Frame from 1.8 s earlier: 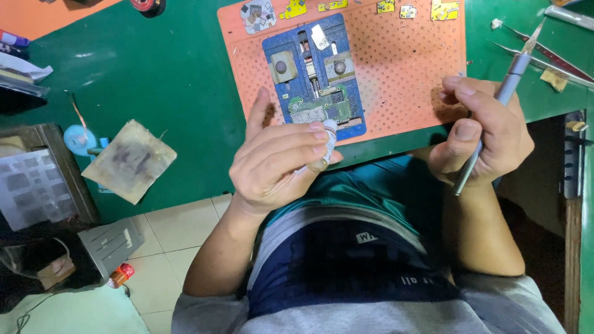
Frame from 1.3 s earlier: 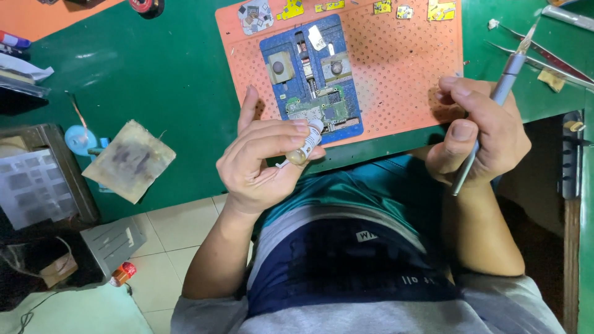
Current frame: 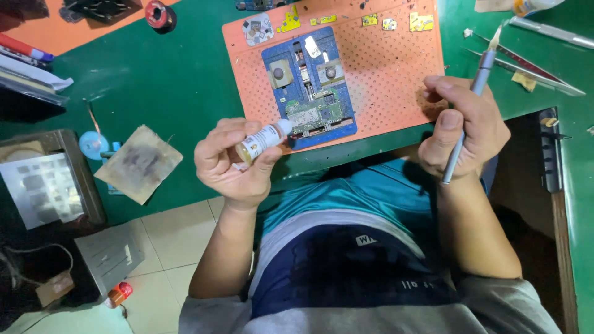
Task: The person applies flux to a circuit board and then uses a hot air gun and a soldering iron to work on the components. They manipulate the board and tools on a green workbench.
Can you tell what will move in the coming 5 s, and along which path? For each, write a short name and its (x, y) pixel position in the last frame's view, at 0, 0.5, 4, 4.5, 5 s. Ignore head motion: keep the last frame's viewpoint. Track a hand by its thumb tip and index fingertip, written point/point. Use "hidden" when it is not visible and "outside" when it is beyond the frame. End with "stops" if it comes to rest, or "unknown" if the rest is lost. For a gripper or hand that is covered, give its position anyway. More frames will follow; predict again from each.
small white flux bottle: (263, 141) (153, 79) outside outside hidden
grey-handled precision knife: (473, 100) (475, 120) hidden (457, 111) (465, 101)
left hand: (278, 154)/(242, 139) (173, 95)/(139, 58) unknown

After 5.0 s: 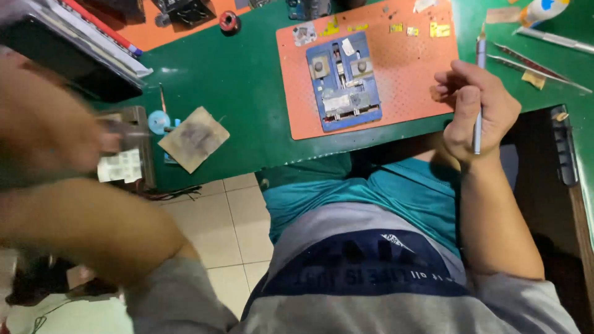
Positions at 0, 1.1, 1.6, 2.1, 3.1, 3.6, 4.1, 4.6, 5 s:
grey-handled precision knife: (480, 88) (451, 84) (406, 91) (400, 95) (458, 107) (438, 116) (433, 120) (436, 124) (427, 121)
teal hot air gun with black hose: hidden (210, 1) (196, 3) (175, 2) (176, 9) (195, 13) (289, 19) (290, 8) (284, 26)
right hand: (468, 90)/(457, 64) (429, 90)/(427, 77) (366, 135)/(391, 104) (366, 128)/(385, 106) (446, 118)/(447, 95) (433, 121)/(423, 92) (424, 127)/(409, 99) (423, 120)/(401, 104) (411, 117)/(404, 103)

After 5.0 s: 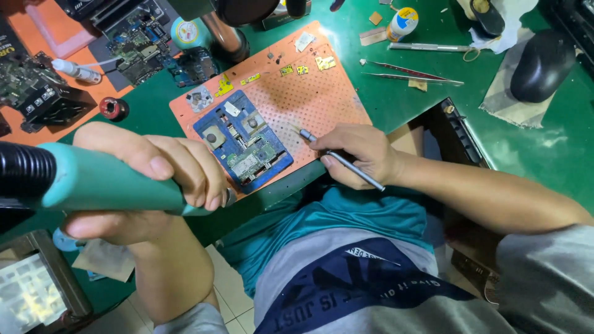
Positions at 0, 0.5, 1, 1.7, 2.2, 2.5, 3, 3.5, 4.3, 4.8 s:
grey-handled precision knife: (340, 158) (339, 163) (339, 174) (338, 170) stops
teal hot air gun with black hose: (125, 183) (153, 152) (205, 161) (208, 161) (207, 165) (212, 164) (207, 169) (207, 167) (201, 169) (217, 174)
left hand: (76, 232)/(160, 167) (140, 188)/(177, 124) (214, 191)/(229, 143) (222, 191)/(233, 143) (225, 196)/(234, 148) (225, 196)/(237, 150) (225, 202)/(230, 148) (228, 200)/(231, 148) (217, 204)/(226, 148) (232, 206)/(240, 153)
right hand: (325, 158)/(313, 147) (328, 164)/(311, 152) (325, 177)/(311, 172) (326, 172)/(311, 165) stops

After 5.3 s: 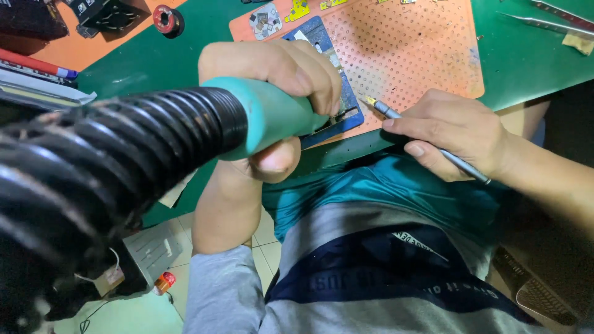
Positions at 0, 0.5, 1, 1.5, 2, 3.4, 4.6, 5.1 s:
teal hot air gun with black hose: (266, 115) (265, 117) (266, 130) (281, 121) (293, 129) (292, 135) (269, 132) (257, 140)
left hand: (283, 167)/(302, 87) (278, 174)/(304, 98) (284, 188)/(305, 105) (298, 176)/(313, 95) (321, 155)/(327, 126) (310, 190)/(326, 108) (287, 190)/(306, 110) (273, 198)/(298, 115)

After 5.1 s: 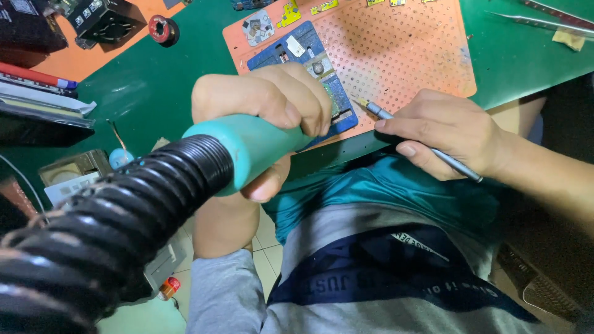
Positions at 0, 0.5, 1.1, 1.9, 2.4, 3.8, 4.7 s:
grey-handled precision knife: (420, 140) (421, 140) (422, 139) (449, 123) (423, 138) (425, 128) (426, 126)
teal hot air gun with black hose: (249, 147) (265, 131) (286, 131) (261, 130) (250, 134) (252, 130) (268, 131)
left hand: (265, 202)/(288, 121) (284, 181)/(297, 106) (303, 183)/(315, 107) (271, 182)/(296, 106) (263, 186)/(293, 107) (272, 178)/(288, 103) (286, 184)/(301, 98)
right hand: (403, 145)/(382, 126) (403, 145)/(383, 125) (404, 145)/(383, 125) (407, 129)/(393, 114) (397, 144)/(380, 127) (402, 133)/(381, 118) (402, 131)/(381, 116)

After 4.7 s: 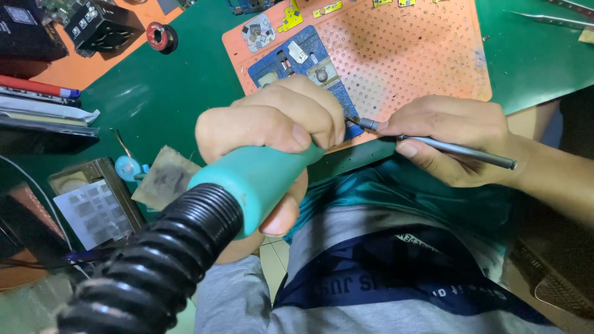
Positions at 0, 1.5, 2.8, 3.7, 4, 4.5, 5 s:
grey-handled precision knife: (432, 143) (416, 148) stops
teal hot air gun with black hose: (258, 178) (245, 180) (258, 182) (250, 167) (246, 172) (249, 176) (232, 173)
left hand: (278, 235)/(293, 138) (270, 232)/(285, 142) (278, 235)/(297, 145) (273, 225)/(291, 132) (265, 230)/(286, 137) (268, 232)/(290, 140) (257, 225)/(270, 130)
right hand: (406, 148)/(384, 130) (393, 155)/(376, 138) (390, 154)/(371, 136) (390, 155)/(372, 135) (390, 156)/(372, 136) (389, 157)/(372, 136) (389, 153)/(381, 141)

